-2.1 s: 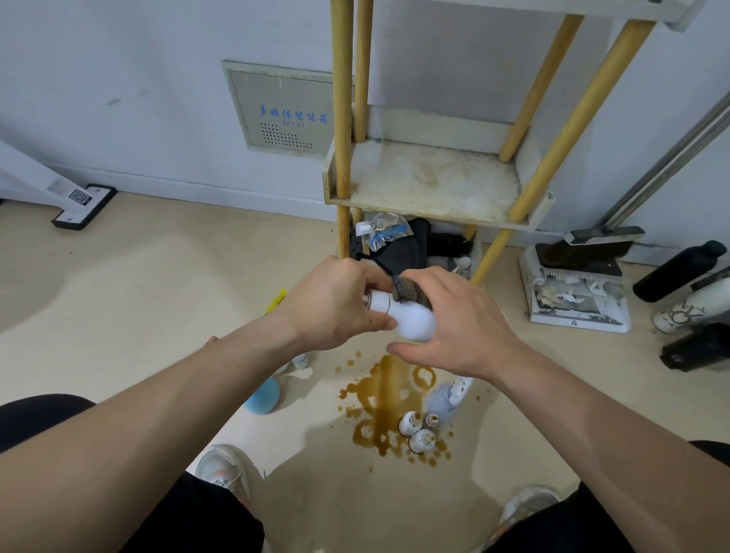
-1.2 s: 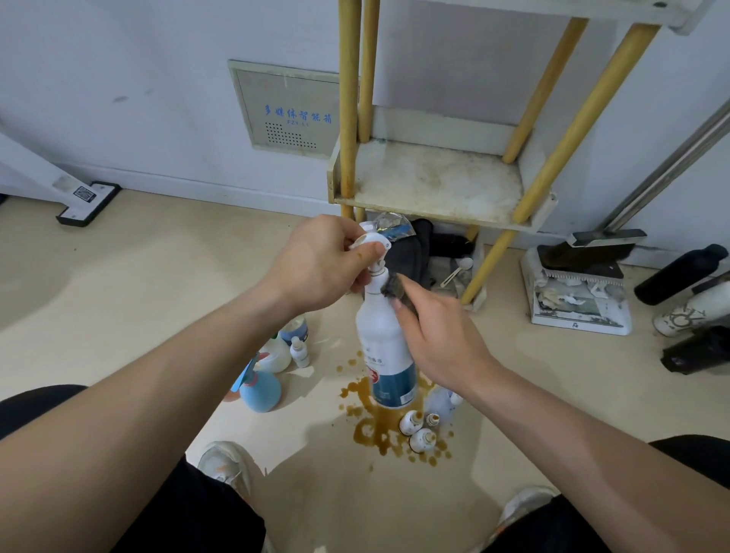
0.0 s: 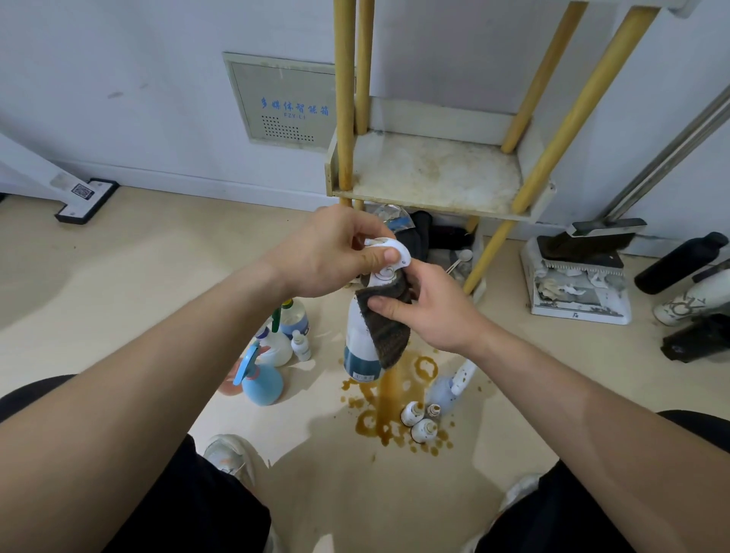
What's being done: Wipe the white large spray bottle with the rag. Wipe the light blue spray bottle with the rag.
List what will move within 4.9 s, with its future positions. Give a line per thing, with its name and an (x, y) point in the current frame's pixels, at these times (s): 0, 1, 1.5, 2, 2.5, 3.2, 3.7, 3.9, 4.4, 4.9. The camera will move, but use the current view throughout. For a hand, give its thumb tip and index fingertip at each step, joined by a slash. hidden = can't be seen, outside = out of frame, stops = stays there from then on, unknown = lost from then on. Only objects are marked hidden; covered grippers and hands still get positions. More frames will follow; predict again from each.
large white spray bottle with teal label: (367, 322) (378, 305) (390, 317) (369, 299) (313, 350) (294, 371) (293, 374) (302, 368) stops
dark gray rag: (387, 317) (383, 294) (392, 296) (378, 291) (370, 354) (363, 402) (375, 389) (389, 389) (463, 395) (526, 418)
left hand: (395, 250)/(392, 256) (377, 261)/(407, 236) (387, 245)/(385, 227) (383, 209)/(361, 209) (320, 303)/(308, 299) (273, 350)/(278, 355) (289, 338)/(285, 326) (357, 352)/(355, 341) (443, 358)/(445, 362) (471, 375)/(453, 356)
right hand: (367, 299)/(369, 262) (361, 273)/(365, 245) (362, 279)/(368, 256) (360, 278)/(366, 241) (340, 335)/(354, 338) (343, 392)/(357, 395) (356, 377)/(371, 382) (369, 376)/(382, 383) (449, 400)/(466, 395) (519, 409)/(522, 401)

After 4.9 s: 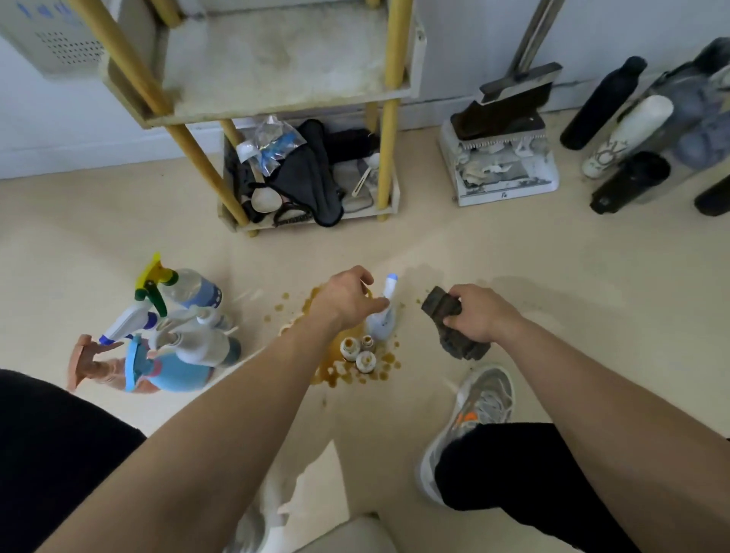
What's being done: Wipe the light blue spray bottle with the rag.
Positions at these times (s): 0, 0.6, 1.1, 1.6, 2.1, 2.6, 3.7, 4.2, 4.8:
dark gray rag: (453, 324) (440, 291) (385, 197) (243, 200) (250, 170) (306, 168) (211, 139) (252, 183) (279, 199)
light blue spray bottle with white trigger head: (382, 317) (384, 303) (357, 265) (171, 320) (138, 264) (157, 224) (202, 221) (155, 210) (148, 264)
left hand: (388, 298)/(369, 282) (381, 297)/(371, 293) (378, 236)/(364, 221) (268, 235)/(239, 226) (242, 202)/(221, 187) (203, 172)/(189, 171) (198, 174)/(211, 162) (143, 144)/(156, 125) (200, 180)/(214, 161)
right hand: (444, 317)/(447, 308) (441, 283)/(439, 277) (406, 199)/(373, 175) (290, 193)/(241, 184) (276, 156)/(218, 142) (307, 136)/(276, 126) (248, 185)/(231, 150) (309, 211)/(265, 179) (249, 176)/(233, 140)

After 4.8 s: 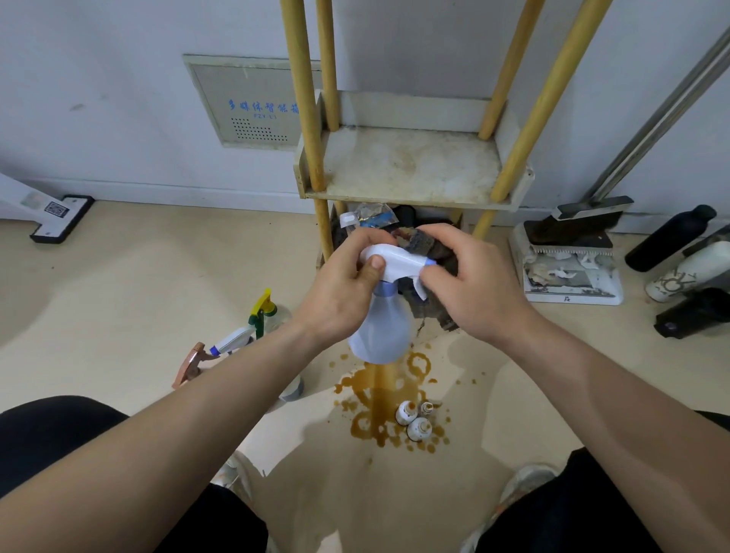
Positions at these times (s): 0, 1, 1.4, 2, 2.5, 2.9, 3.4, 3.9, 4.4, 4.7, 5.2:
dark gray rag: (433, 279) (402, 278) (440, 246) (430, 244) (388, 254) (369, 296) (392, 322) (371, 316) (388, 288) (397, 277) (396, 272)
light blue spray bottle with white trigger head: (383, 314) (392, 314) (403, 309) (400, 298) (389, 308) (364, 306) (355, 289) (349, 289) (371, 296) (380, 286) (377, 277)
left hand: (378, 254)/(395, 245) (387, 244)/(394, 226) (382, 246)/(396, 228) (374, 217)/(393, 212) (362, 209)/(374, 215) (351, 213)/(362, 216) (321, 197)/(336, 201) (316, 194)/(331, 201) (320, 205)/(341, 211) (347, 205)/(363, 210) (389, 227)/(381, 238)
right hand: (421, 261)/(409, 233) (403, 257)/(401, 224) (452, 227)/(446, 218) (425, 250)/(423, 228) (415, 268)/(396, 247) (391, 301)/(372, 292) (404, 322)/(388, 312) (384, 337)/(372, 311) (352, 328)/(391, 269) (361, 322)/(403, 254) (361, 305)/(399, 242)

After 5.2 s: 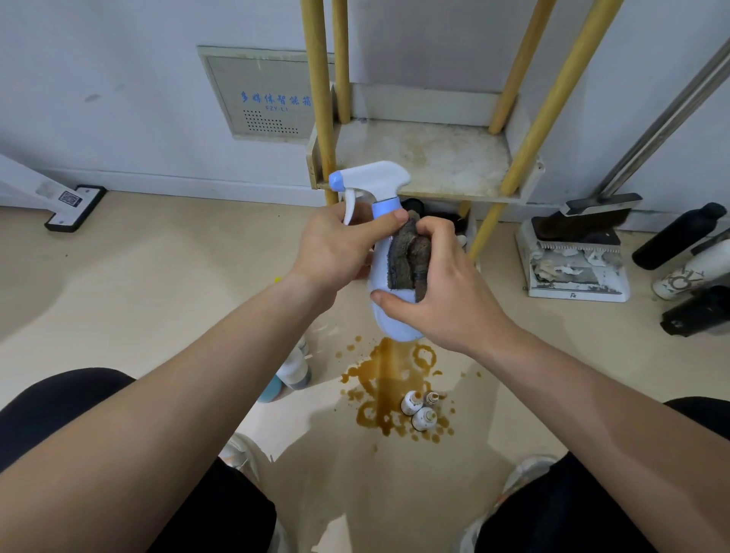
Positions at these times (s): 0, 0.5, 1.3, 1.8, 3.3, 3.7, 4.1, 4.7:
dark gray rag: (408, 258) (428, 254) (401, 251) (429, 238) (431, 251) (408, 237) (430, 250) (372, 283)
light blue spray bottle with white trigger head: (390, 262) (388, 248) (387, 254) (410, 252) (364, 274) (376, 303) (379, 280) (380, 252)
left hand: (403, 213)/(395, 225) (375, 196)/(374, 207) (394, 210)/(390, 223) (387, 233)/(389, 216) (383, 227)/(348, 202) (419, 260)/(386, 214) (393, 232)/(356, 216) (367, 206)/(356, 229)
right hand: (374, 289)/(412, 229) (425, 266)/(422, 236) (371, 319)/(413, 229) (401, 288)/(416, 204) (423, 245)/(422, 217) (418, 245)/(409, 225) (425, 235)/(429, 214) (383, 306)/(364, 293)

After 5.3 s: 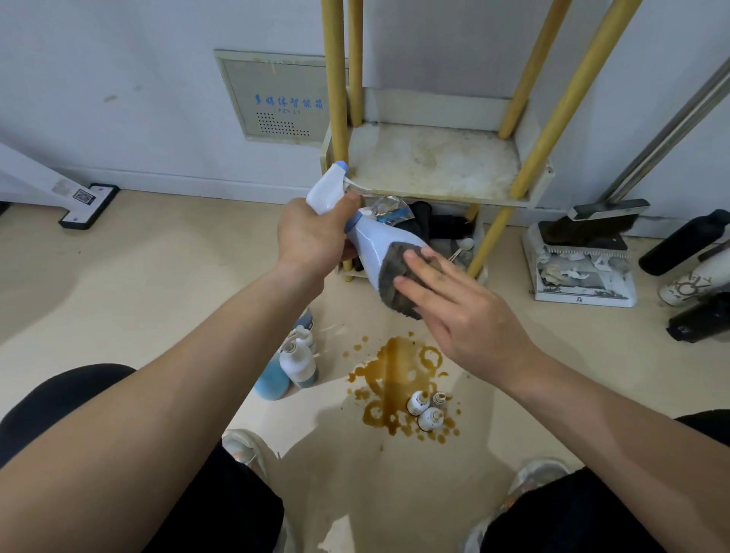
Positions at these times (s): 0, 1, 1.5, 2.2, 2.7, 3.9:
dark gray rag: (401, 278) (410, 259) (448, 268) (410, 257) (394, 280) (458, 253)
light blue spray bottle with white trigger head: (379, 245) (397, 281) (421, 287) (391, 274) (370, 254) (417, 252)
left hand: (352, 194)/(346, 205) (401, 210)/(384, 235) (405, 237)/(384, 203) (404, 215)/(368, 200) (376, 197)/(354, 211) (372, 288)/(415, 227)
right hand: (424, 300)/(405, 274) (399, 277)/(400, 231) (428, 246)/(408, 227) (416, 259)/(410, 223) (410, 300)/(392, 279) (427, 235)/(428, 221)

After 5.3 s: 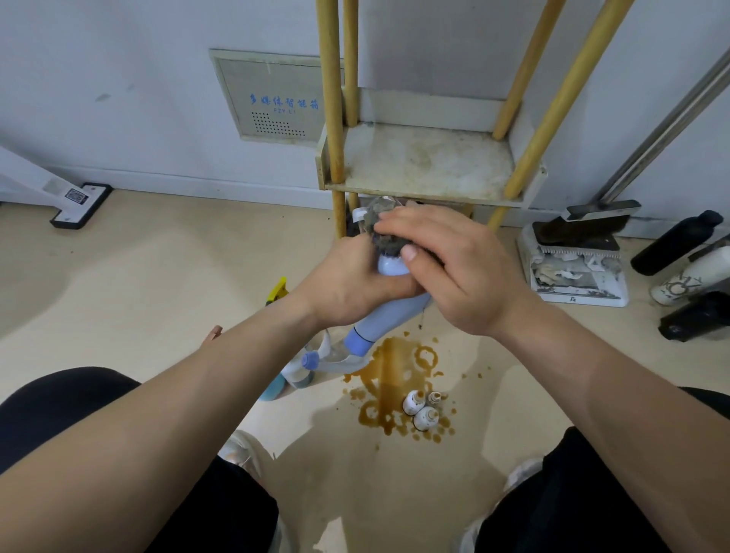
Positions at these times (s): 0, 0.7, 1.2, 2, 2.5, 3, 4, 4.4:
dark gray rag: (388, 226) (407, 221) (414, 225) (436, 253) (429, 264) (444, 317) (428, 294) (423, 305)
light blue spray bottle with white trigger head: (386, 308) (373, 293) (378, 289) (394, 273) (391, 261) (388, 284) (394, 227) (408, 216)
left hand: (424, 279)/(410, 270) (418, 253)/(396, 256) (403, 254)/(400, 248) (428, 285)/(403, 243) (413, 293)/(390, 241) (392, 316)/(424, 261) (361, 267)/(401, 213) (395, 248)/(391, 211)
right hand: (409, 241)/(384, 221) (433, 243)/(403, 223) (438, 247)/(407, 229) (438, 230)/(413, 213) (434, 234)/(415, 215) (426, 257)/(407, 273) (436, 241)/(430, 218) (440, 250)/(426, 224)

